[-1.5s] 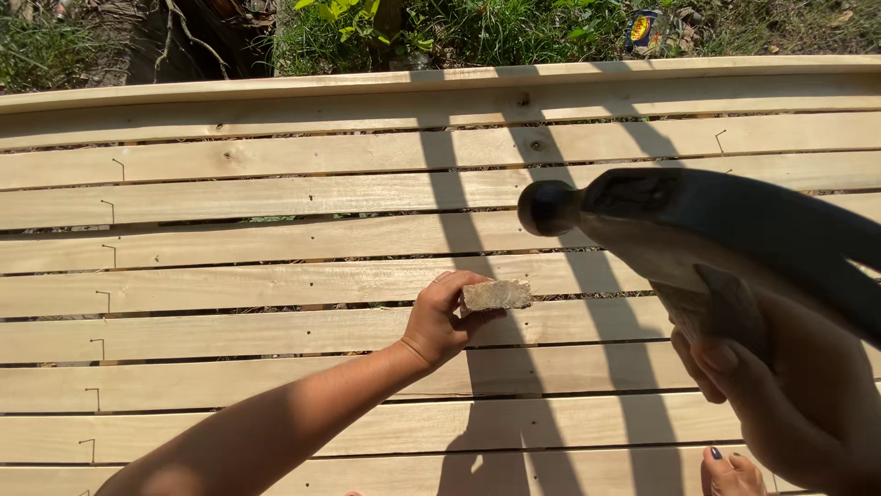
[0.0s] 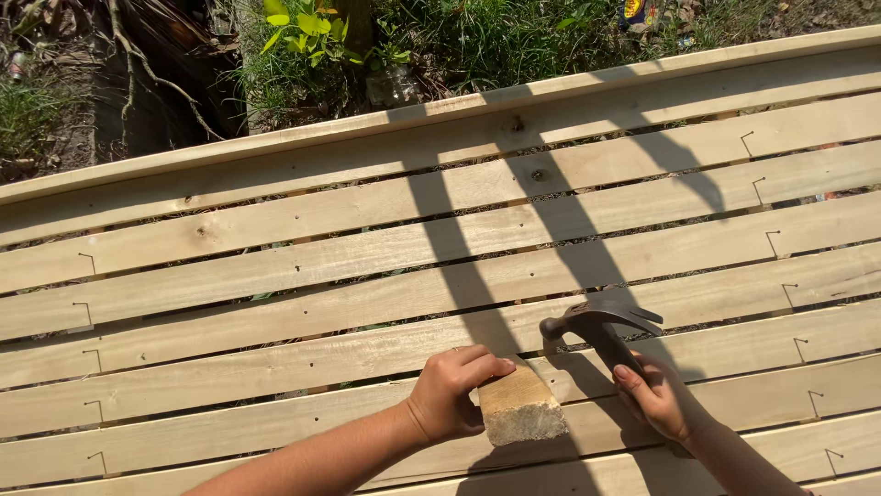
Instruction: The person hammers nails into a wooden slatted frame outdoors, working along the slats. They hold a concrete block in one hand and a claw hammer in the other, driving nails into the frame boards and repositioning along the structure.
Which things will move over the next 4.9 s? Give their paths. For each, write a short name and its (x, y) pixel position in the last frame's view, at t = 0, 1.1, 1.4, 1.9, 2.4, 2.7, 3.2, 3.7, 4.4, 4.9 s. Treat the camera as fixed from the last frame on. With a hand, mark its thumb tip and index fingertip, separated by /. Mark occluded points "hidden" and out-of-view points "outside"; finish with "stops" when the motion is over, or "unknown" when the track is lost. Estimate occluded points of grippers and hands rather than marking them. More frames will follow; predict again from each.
claw hammer: (610, 347) (559, 268) (579, 264) (586, 270) (786, 453) (771, 443) (779, 429) (692, 399) (623, 347) (647, 360)
rough rectangular block: (519, 405) (460, 344) (472, 346) (465, 410) (499, 398) (502, 388) (498, 369) (496, 371) (488, 394) (479, 452)
left hand: (504, 399)/(507, 368) (481, 354)/(477, 338) (491, 350)/(483, 326) (496, 413)/(483, 395) (492, 407)/(493, 388) (512, 403)/(496, 381) (504, 391)/(484, 377) (502, 393)/(487, 377) (504, 403)/(491, 383) (506, 464)/(496, 444)
right hand: (616, 371)/(610, 377) (562, 284)/(564, 285) (578, 266)/(577, 285) (583, 272)/(584, 293) outside/(672, 429) outside/(685, 454) outside/(700, 450) (689, 432)/(676, 377) (620, 348)/(619, 369) (650, 370)/(638, 385)

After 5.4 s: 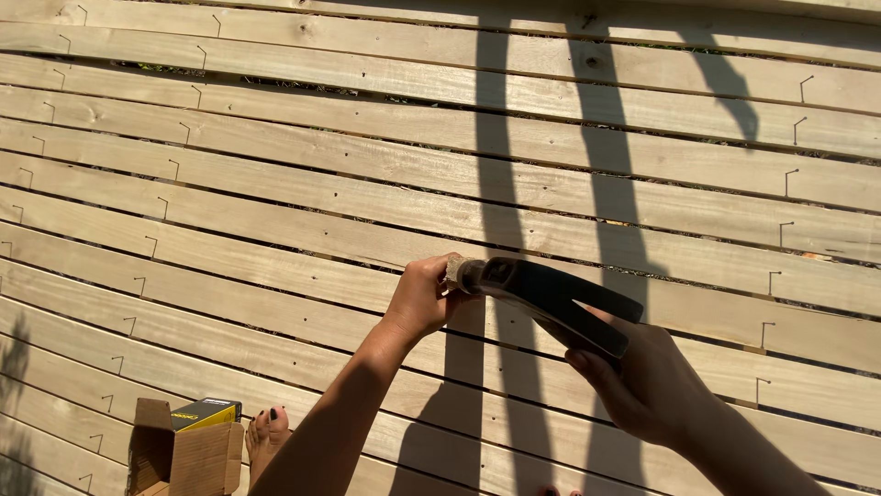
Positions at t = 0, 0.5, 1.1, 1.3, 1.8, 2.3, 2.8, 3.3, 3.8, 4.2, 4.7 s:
claw hammer: (567, 314) (567, 298) (623, 280) (662, 284) (677, 399) (581, 341) (552, 319) (542, 315) (594, 371) (620, 409) (525, 484)
rough rectangular block: (457, 273) (467, 263) (444, 327) (453, 349) (465, 339) (477, 333) (471, 331) (465, 324) (498, 343) (428, 355) (449, 383)
left hand: (484, 295)/(473, 281) (483, 280)/(476, 262) (461, 345)/(467, 326) (462, 356)/(465, 330) (464, 345)/(468, 325) (474, 339)/(474, 320) (469, 339)/(466, 316) (466, 341)/(465, 320) (485, 344)/(487, 315) (447, 386)/(445, 358) (465, 398)/(467, 385)
right hand: (572, 353)/(578, 350) (566, 317)/(576, 323) (626, 300)/(623, 320) (656, 340)/(625, 321) (612, 402)/(595, 390) (609, 387)/(597, 361) (554, 338)/(569, 349) (540, 341)/(554, 350) (588, 377)/(593, 403) (612, 423)/(603, 437) outside

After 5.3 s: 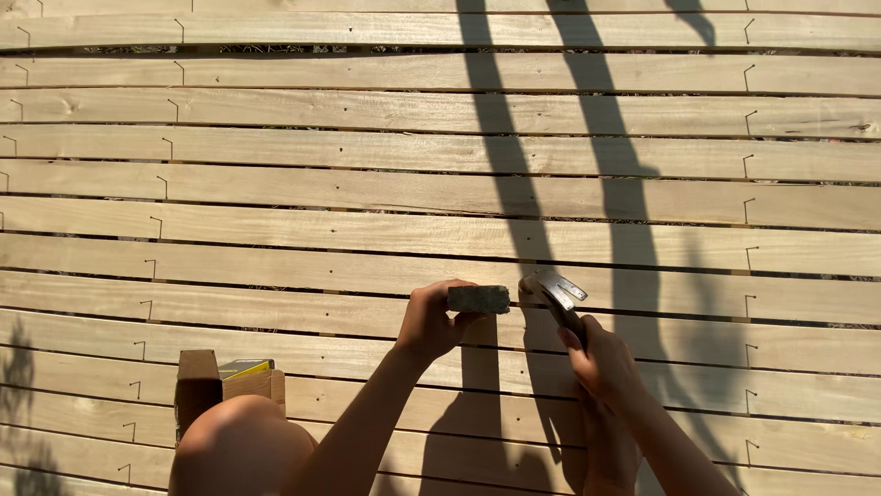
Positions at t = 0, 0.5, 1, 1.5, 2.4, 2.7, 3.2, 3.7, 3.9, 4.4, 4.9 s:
claw hammer: (564, 310) (610, 320) (565, 379) (613, 344) (598, 320) (707, 372) (701, 364) (683, 359) (674, 361) (580, 398) (658, 450)
rough rectangular block: (478, 299) (456, 342) (477, 360) (493, 361) (450, 345) (463, 300) (501, 349) (460, 404) (465, 415) (473, 385) (472, 379)
left hand: (486, 311)/(485, 294) (477, 358)/(472, 337) (485, 353)/(488, 341) (484, 358)/(485, 339) (467, 357)/(462, 336) (480, 320)/(466, 305) (507, 366)/(499, 342) (468, 408)/(472, 389) (469, 407)/(474, 389) (479, 392)/(476, 378) (476, 388)/(473, 372)
right hand: (565, 330)/(576, 329) (608, 330)/(606, 350) (597, 418)/(593, 406) (630, 386)/(633, 379) (597, 345)/(615, 355) (707, 398)/(733, 415) (703, 385)/(734, 401) (687, 385)/(711, 401) (678, 384)/(700, 400) (603, 452)/(608, 439) (634, 495)/(610, 449)

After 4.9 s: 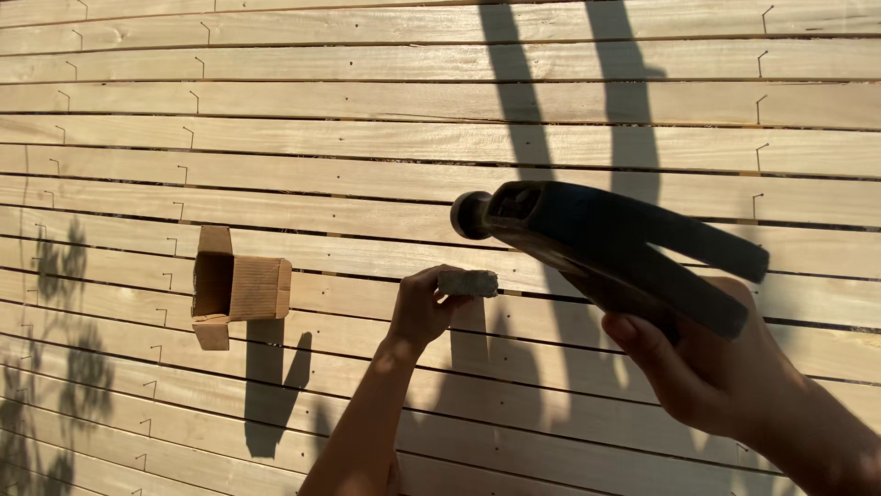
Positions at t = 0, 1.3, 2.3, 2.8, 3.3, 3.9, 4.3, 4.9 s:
claw hammer: (613, 269) (571, 296) (591, 318) (564, 350) (543, 324) (596, 351) (713, 368) (722, 287)
rough rectangular block: (467, 284) (458, 293) (441, 339) (462, 323) (450, 312) (403, 278) (422, 213) (361, 170)
left hand: (471, 292)/(468, 277) (472, 288)/(465, 273) (459, 338)/(454, 324) (470, 331)/(462, 318) (456, 322)/(453, 303) (424, 295)/(411, 276) (429, 208)/(427, 174) (499, 143)/(490, 108)
right hand: (583, 304)/(571, 281) (568, 297)/(572, 317) (585, 316)/(586, 336) (581, 354)/(599, 363) (548, 328)/(563, 341) (596, 337)/(592, 357) (693, 374)/(726, 372) (596, 173)/(619, 141)

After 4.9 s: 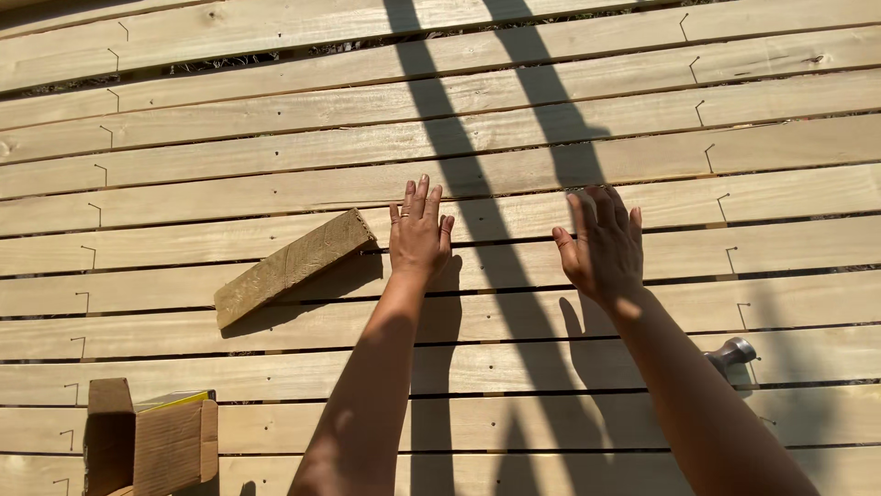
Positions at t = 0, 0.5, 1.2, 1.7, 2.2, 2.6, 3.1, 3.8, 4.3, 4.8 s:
claw hammer: (730, 358) (730, 358) (736, 451) (667, 315) (538, 233) (525, 250) (512, 198) (513, 153) (534, 24) (512, 0)
left hand: (449, 213)/(435, 179) (458, 226)/(445, 187) (455, 233)/(451, 194) (448, 225)/(445, 183) (453, 217)/(442, 180) (453, 210)/(439, 175) (450, 217)/(437, 182) stops
right hand: (554, 235)/(572, 200) (547, 249)/(563, 207) (721, 471)/(765, 448) (667, 354)/(663, 369) (548, 269)/(550, 288) (528, 289)/(534, 293) (517, 237)/(523, 242) (524, 176)/(526, 207) (528, 116)/(553, 100) (521, 71)/(541, 72)

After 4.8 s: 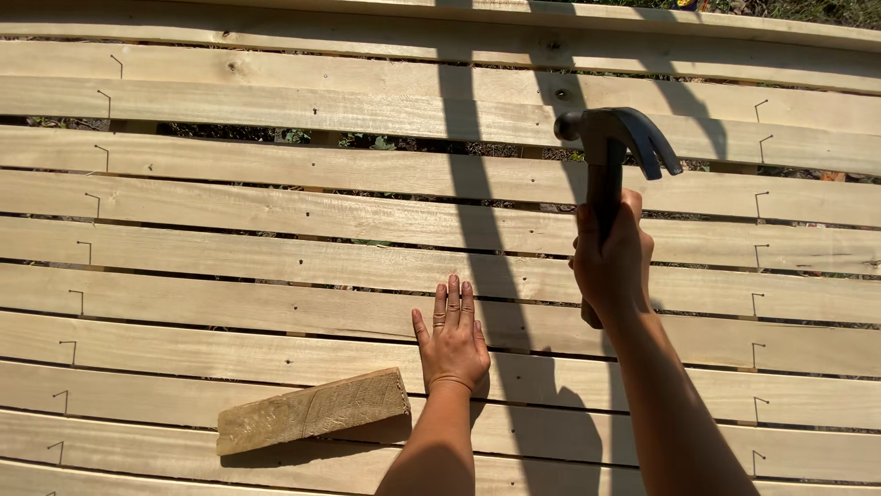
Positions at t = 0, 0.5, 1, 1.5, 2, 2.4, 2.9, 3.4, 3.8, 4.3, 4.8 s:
claw hammer: (604, 190) (577, 191) (587, 245) (576, 258) (580, 252) (587, 268) (593, 285) (585, 301) (576, 310) (580, 328) (586, 299)
rough rectangular block: (314, 411) (314, 411) (314, 411) (314, 411) (367, 293) (375, 192) (389, 241) (389, 227) stops
left hand: (474, 325)/(467, 284) (476, 326)/(469, 283) (470, 333)/(463, 292) (427, 369)/(414, 319) (398, 301)/(353, 264) (450, 205)/(444, 148) (476, 278)/(455, 215) (461, 216)/(454, 181) (450, 234)/(445, 196) (452, 247)/(448, 208) (466, 224)/(457, 182)
right hand: (583, 219)/(600, 217) (561, 198)/(569, 207) (554, 257)/(564, 253) (548, 266)/(555, 270) (552, 257)/(562, 259) (559, 272)/(565, 277) (563, 291)/(570, 297) (555, 308)/(559, 312) (548, 317)/(556, 317) (552, 328)/(558, 330) (553, 303)/(556, 309)

